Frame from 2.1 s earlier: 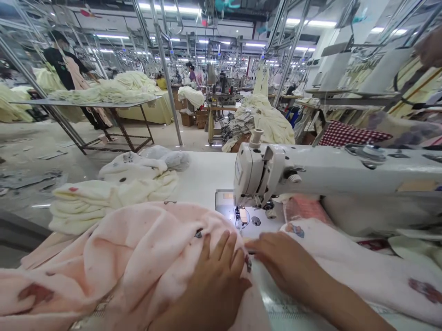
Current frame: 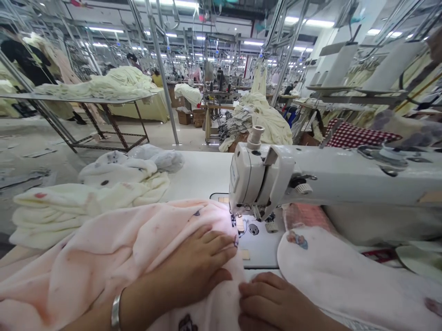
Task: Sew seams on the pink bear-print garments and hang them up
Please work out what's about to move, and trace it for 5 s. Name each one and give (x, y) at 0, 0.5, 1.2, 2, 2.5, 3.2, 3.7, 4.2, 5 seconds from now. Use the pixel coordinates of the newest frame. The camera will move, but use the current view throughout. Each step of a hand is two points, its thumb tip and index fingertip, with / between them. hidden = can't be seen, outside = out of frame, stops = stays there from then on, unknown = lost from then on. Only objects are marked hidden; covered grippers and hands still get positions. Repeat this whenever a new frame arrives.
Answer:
pink bear-print garment: (138, 253) (142, 247) (135, 239) (158, 223) (155, 226) (158, 226) (159, 213) (164, 211) (161, 198)
left hand: (230, 271)/(240, 253) (226, 239)/(234, 233) (222, 227)/(227, 218) (225, 271)/(228, 267) (228, 266)/(228, 269) (227, 265)/(233, 259) (229, 234)/(229, 223) (232, 234)/(226, 245) (220, 224)/(217, 225)
right hand: (246, 320)/(238, 323) (237, 302)/(234, 286) (238, 269)/(234, 259) (241, 271)/(233, 266) (243, 266)/(236, 265) (239, 276)/(235, 274) (241, 246)/(235, 242) (254, 220)/(244, 224) (253, 223)/(250, 224)

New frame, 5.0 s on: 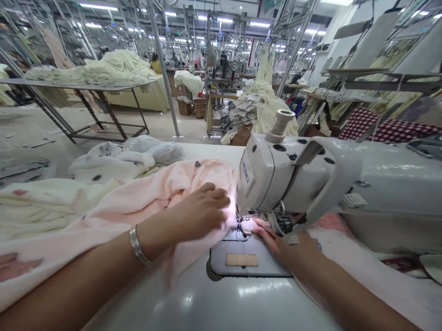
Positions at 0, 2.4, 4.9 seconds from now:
pink bear-print garment: (159, 198) outside (101, 293)
left hand: (225, 229)/(222, 230) outside/(22, 327) (250, 279)/(241, 234)
right hand: (262, 228)/(257, 228) (369, 311)/(365, 299) unknown

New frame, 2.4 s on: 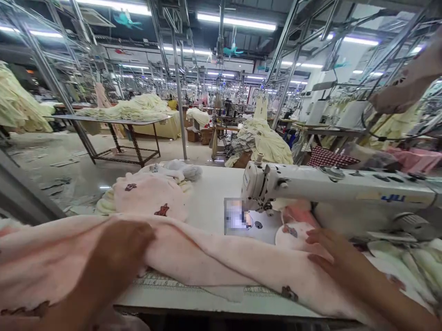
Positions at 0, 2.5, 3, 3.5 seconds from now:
pink bear-print garment: (173, 253) (169, 243) (171, 251) (174, 245)
pale pink curved fabric panel: (366, 267) (366, 267) (317, 257) (271, 278)
left hand: (143, 243)/(154, 237) (251, 244)/(245, 222) (289, 290)/(274, 253) (238, 249)/(237, 248)

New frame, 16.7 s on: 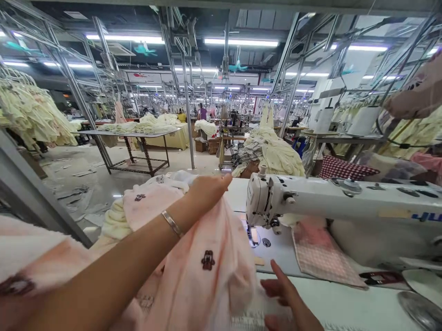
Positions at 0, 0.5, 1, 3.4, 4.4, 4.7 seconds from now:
pink bear-print garment: (183, 257) (203, 288) (175, 263) (179, 261) (172, 255) (176, 244)

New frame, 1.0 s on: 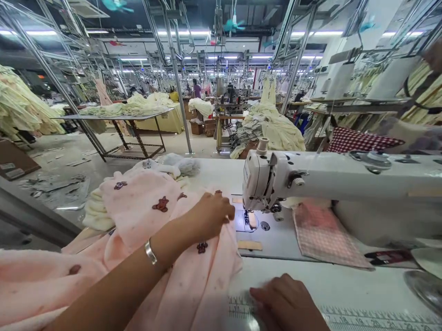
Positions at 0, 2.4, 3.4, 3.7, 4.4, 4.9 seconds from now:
pink bear-print garment: (162, 257) (165, 256) (158, 248) (164, 236) (169, 225) (163, 230)
left hand: (226, 220)/(231, 220) (237, 250)/(234, 255) (244, 260)/(249, 245) (247, 240)/(251, 226) (243, 222)/(242, 224) (238, 237)/(240, 229)
right hand: (261, 303)/(253, 297) outside (265, 281)/(258, 296) (264, 260)/(256, 270) (260, 246)/(252, 249) (209, 275)/(196, 263)

